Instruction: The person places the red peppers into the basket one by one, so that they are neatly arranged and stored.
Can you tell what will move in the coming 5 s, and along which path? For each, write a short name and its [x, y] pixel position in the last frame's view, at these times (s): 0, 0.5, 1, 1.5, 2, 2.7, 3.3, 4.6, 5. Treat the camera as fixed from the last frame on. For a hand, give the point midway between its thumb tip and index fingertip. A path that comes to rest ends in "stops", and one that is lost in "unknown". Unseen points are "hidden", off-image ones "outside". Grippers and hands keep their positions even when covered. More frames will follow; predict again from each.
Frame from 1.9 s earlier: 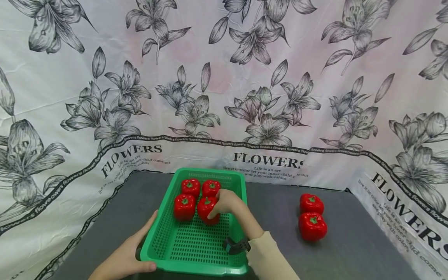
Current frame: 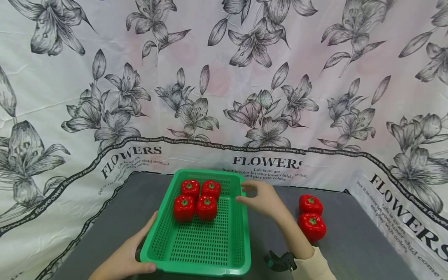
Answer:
red bell pepper: [312, 226] [312, 226] [312, 226] [312, 226] [310, 227] [311, 228] [312, 229] [301, 202] [291, 186]
right hand: [242, 191] [291, 194] [326, 209] [327, 223] [320, 227] [316, 225] [316, 226] [307, 200] [299, 185]

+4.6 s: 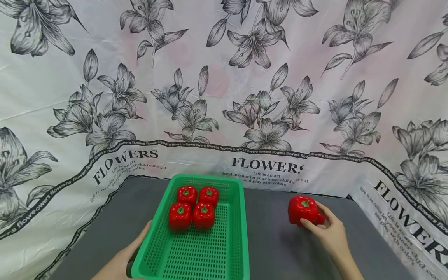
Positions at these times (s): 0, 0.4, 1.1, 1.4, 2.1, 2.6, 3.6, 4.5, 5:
red bell pepper: [303, 211] [293, 194] [247, 168] [220, 163] [183, 198] [175, 231] [177, 234] [175, 238] [175, 239]
right hand: [309, 207] [300, 192] [255, 167] [227, 162] [191, 196] [182, 225] [184, 234] [188, 225] [237, 197]

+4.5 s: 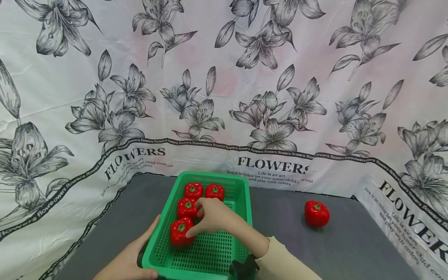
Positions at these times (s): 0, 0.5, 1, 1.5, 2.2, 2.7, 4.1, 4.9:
red bell pepper: [317, 214] [317, 214] [317, 214] [317, 214] [317, 214] [317, 213] [307, 177] [246, 189]
right hand: [195, 220] [243, 194] [304, 193] [331, 204] [321, 213] [321, 211] [312, 176] [252, 186]

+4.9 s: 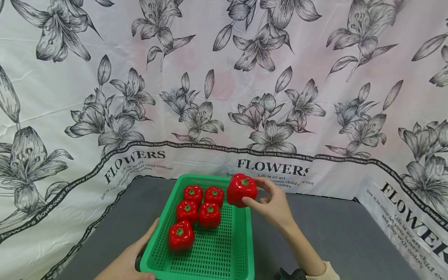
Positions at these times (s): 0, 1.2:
red bell pepper: [242, 191] [206, 237]
right hand: [250, 188] [212, 236]

